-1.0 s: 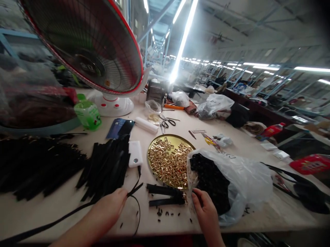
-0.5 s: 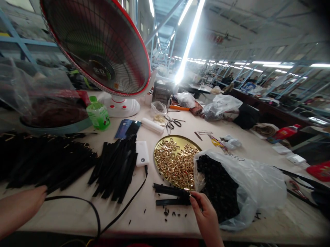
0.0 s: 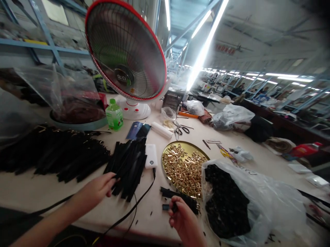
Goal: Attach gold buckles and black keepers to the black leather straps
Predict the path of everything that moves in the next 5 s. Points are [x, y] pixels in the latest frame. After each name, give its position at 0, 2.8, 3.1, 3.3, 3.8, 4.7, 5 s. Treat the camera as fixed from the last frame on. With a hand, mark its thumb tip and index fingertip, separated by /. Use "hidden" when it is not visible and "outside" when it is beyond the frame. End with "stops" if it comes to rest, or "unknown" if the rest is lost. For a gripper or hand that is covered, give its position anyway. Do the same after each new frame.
white power bank: [151, 156] [81, 161] [92, 162] [100, 163] [129, 167] stops
black leather strap: hidden hidden hidden hidden [153, 219] [171, 216] [172, 222]
small black keeper loop: hidden hidden hidden hidden hidden [191, 197] [194, 212]
left hand: [114, 179]/[116, 178] [83, 166]/[72, 156] unknown

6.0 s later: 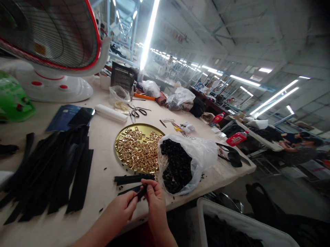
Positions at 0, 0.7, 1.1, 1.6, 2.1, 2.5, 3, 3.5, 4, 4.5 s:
black leather strap: [135, 198] [136, 192] [137, 189] [132, 192] [141, 202] [140, 196] [138, 202] [140, 189] [135, 189] [132, 188]
small black keeper loop: hidden hidden hidden [166, 195] [164, 193] [151, 191] [144, 199] hidden hidden hidden
left hand: [140, 198]/[138, 208] [138, 197]/[139, 203] [138, 192]/[136, 199] [135, 195]/[129, 203] [142, 204]/[138, 212] [143, 196]/[140, 208] [142, 205]/[143, 207] [141, 193]/[140, 190] [139, 196]/[134, 203] [135, 194]/[129, 201]
right hand: [148, 185]/[145, 183] [144, 193]/[143, 197] [151, 189]/[149, 193] [175, 193]/[173, 196] [164, 197]/[162, 194] [154, 194]/[153, 189] [147, 202]/[148, 193] [159, 192]/[157, 187] [177, 172]/[176, 170] [149, 165]/[148, 167]

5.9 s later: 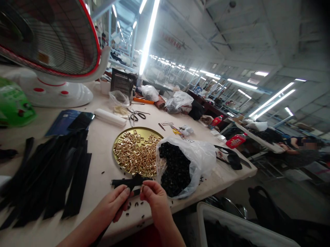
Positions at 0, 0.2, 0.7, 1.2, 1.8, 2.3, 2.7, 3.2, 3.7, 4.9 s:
black leather strap: [127, 191] [135, 194] [129, 200] [130, 201] [134, 195] [136, 196] [138, 193] [136, 196] [132, 209] [127, 214]
gold buckle: [142, 187] [144, 183] [132, 197] [135, 201] hidden hidden hidden [131, 199] [136, 209] [142, 205]
left hand: [134, 191]/[133, 200] [136, 199]/[136, 206] [134, 203]/[134, 207] [136, 200]/[129, 208] [138, 199]/[131, 203] [141, 202]/[138, 202] [144, 194]/[142, 202] [133, 201]/[136, 190] [136, 207]/[134, 201] [127, 220]/[133, 211]
right hand: [144, 188]/[145, 184] [148, 184]/[148, 180] [137, 195]/[136, 195] [139, 194]/[139, 202] [139, 198]/[135, 209] [176, 174]/[174, 174] [151, 188]/[150, 186] [139, 199]/[138, 201] [135, 209]/[135, 209] [138, 207]/[140, 206]

